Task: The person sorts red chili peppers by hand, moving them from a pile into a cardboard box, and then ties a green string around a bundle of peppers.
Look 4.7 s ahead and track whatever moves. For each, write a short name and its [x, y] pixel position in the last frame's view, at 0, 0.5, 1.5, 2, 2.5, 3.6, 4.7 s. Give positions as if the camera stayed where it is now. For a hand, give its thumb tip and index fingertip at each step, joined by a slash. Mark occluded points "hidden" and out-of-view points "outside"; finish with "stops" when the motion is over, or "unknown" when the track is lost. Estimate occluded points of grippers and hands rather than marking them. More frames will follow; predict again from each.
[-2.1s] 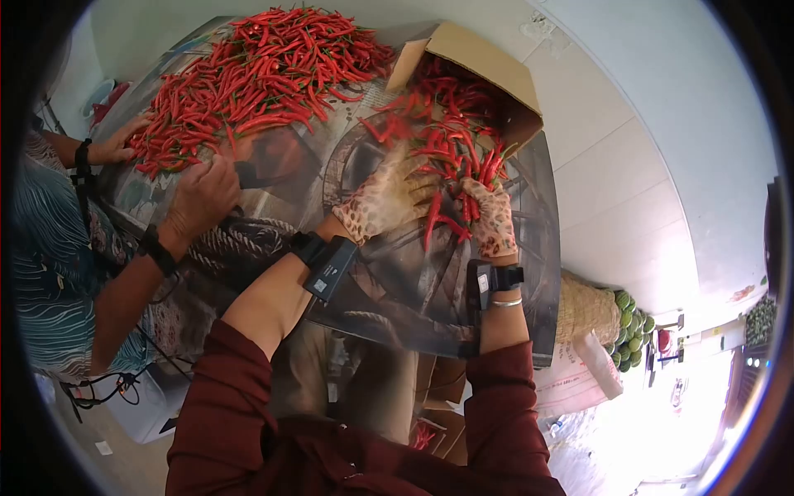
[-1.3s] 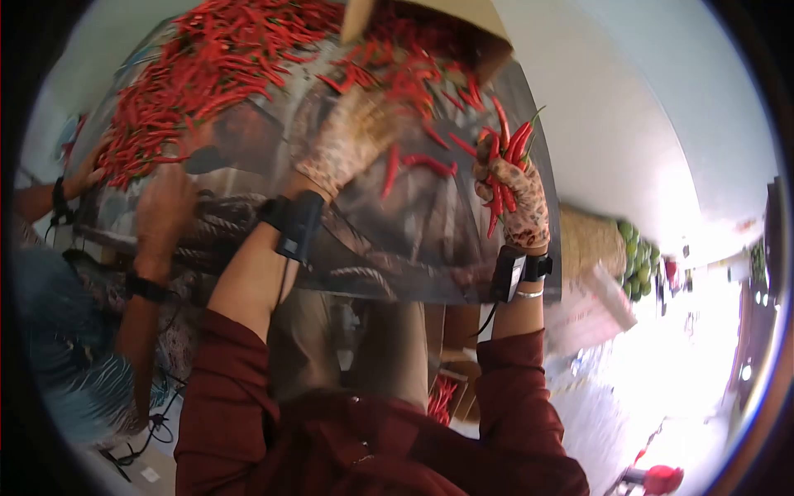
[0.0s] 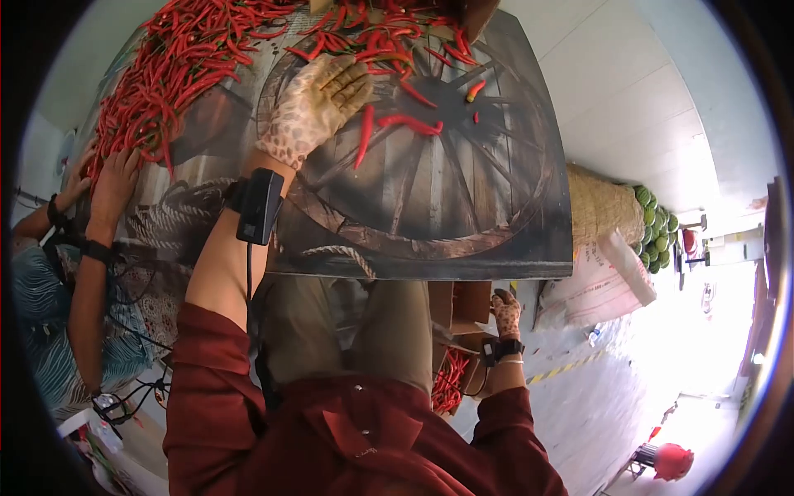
bunch of red chili peppers: hidden hidden hidden hidden [330, 106] [318, 80] [297, 86]
left hand: [316, 55]/[348, 59] [310, 56]/[336, 57] [310, 60]/[336, 56] [306, 55]/[336, 55] [318, 64]/[337, 59] [299, 59]/[319, 47] [280, 58]/[290, 59]
right hand: [494, 294]/[497, 289] [489, 297]/[479, 298] [421, 133]/[431, 114] [416, 106]/[426, 108] [429, 48]/[452, 28] [327, 66]/[329, 48] [387, 55]/[388, 48]

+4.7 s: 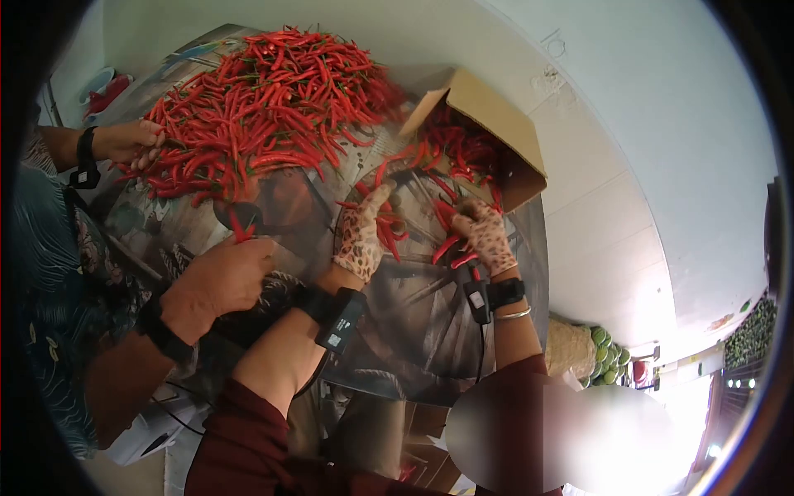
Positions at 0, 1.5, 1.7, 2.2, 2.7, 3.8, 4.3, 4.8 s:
bunch of red chili peppers: [387, 223] [394, 229] [394, 229] [403, 233] [407, 220] [440, 220] [534, 313] [545, 431]
left hand: [384, 191]/[387, 192] [392, 194]/[397, 196] [394, 194]/[402, 194] [397, 194]/[409, 195] unknown
right hand: [456, 220]/[457, 211] [451, 211]/[460, 189] [435, 219]/[453, 199] [433, 210]/[433, 210] [388, 232]/[401, 194] [426, 227]/[423, 218] [524, 327]/[522, 312] [546, 438]/[542, 420]

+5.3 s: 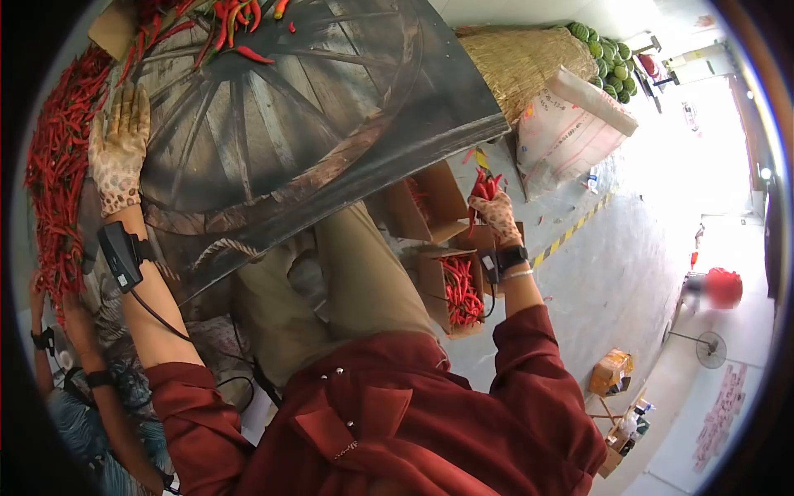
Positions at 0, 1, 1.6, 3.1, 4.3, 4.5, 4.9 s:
heap of red chili peppers: hidden hidden hidden hidden hidden [114, 21] [154, 16]
right hand: [473, 199]/[479, 195] [489, 164]/[492, 157] [420, 86]/[414, 75] [393, 86]/[402, 99] [323, 81]/[333, 73] [177, 39]/[177, 12] [154, 10]/outside

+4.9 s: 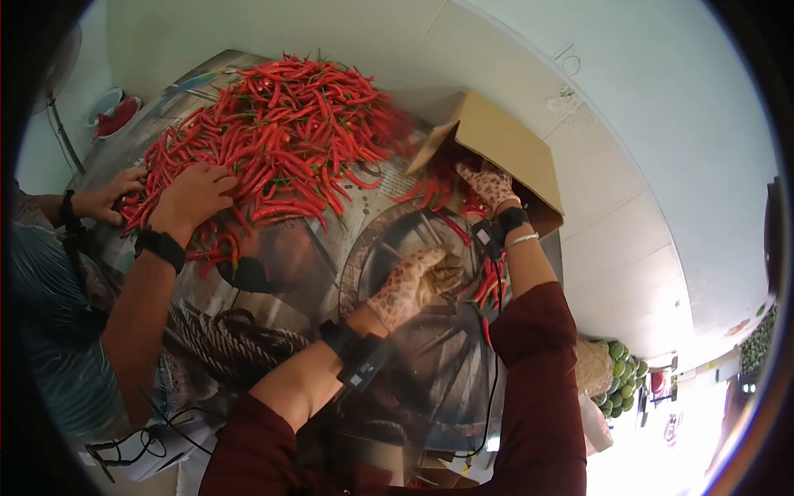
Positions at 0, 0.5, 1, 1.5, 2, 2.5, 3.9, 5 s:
heap of red chili peppers: [457, 186] [451, 179] [453, 184] [452, 185] [453, 208] [442, 275] [468, 289] [457, 259]
left hand: [435, 251]/[450, 250] [434, 253]/[450, 251] [434, 250]/[450, 248] [436, 249]/[452, 249] [402, 214]/[429, 231] [365, 201]/[389, 204] [428, 277]/[415, 219] [500, 368]/[519, 334]
right hand: [457, 176]/[475, 151] [444, 153]/[461, 134] [453, 165]/[469, 145] [454, 172]/[470, 151] [448, 222]/[464, 186] [458, 294]/[465, 255] [496, 352]/[535, 314] [564, 312]/[554, 294]

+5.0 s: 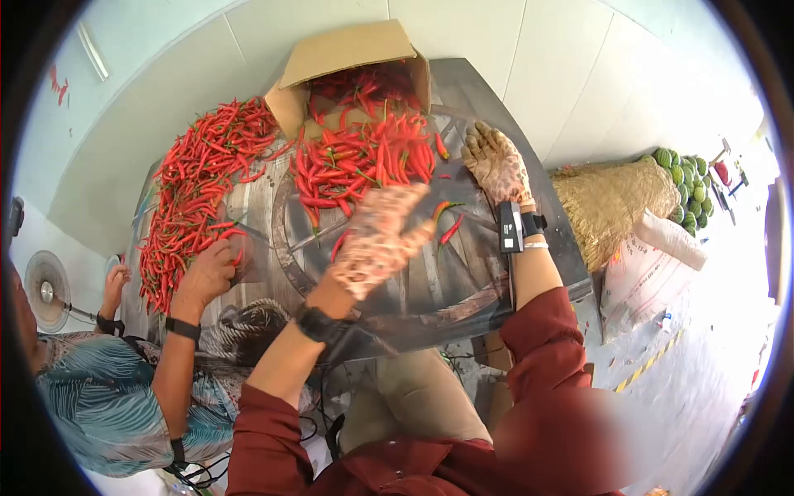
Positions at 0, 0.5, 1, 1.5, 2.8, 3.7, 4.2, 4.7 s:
small handful of red chili peppers: hidden hidden hidden hidden hidden [307, 182] [290, 217] [287, 219]
left hand: [423, 227]/[418, 183] [447, 250]/[447, 225] [358, 243]/[346, 226] [323, 219]/[299, 211] [315, 212]/[306, 197] [317, 194]/[293, 186] [298, 234]/[279, 216] [299, 226]/[293, 214]

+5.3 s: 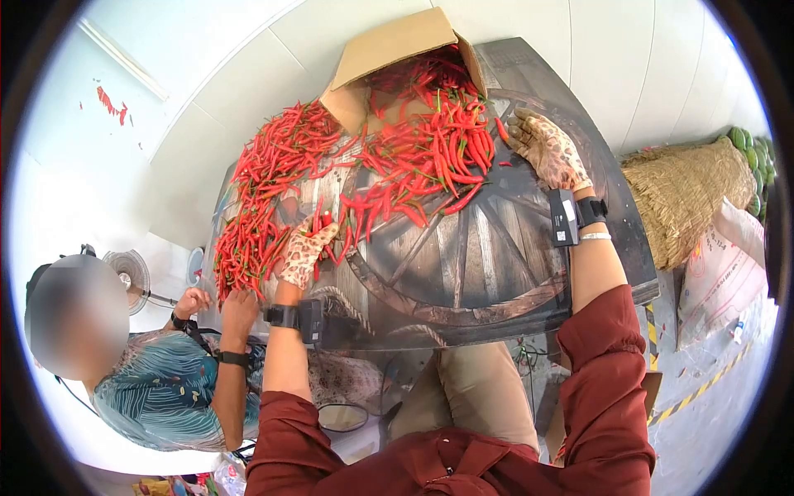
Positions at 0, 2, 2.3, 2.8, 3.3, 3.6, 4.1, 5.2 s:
small handful of red chili peppers: [323, 236] [302, 258] [321, 269] [336, 208] [323, 223] [345, 202] [370, 207] [365, 197]
left hand: [317, 226]/[325, 216] [306, 262]/[298, 250] [331, 282]/[318, 270] [344, 214]/[332, 212] [329, 234]/[317, 224] [349, 214]/[338, 200] [383, 222]/[364, 194] [372, 213]/[366, 200]

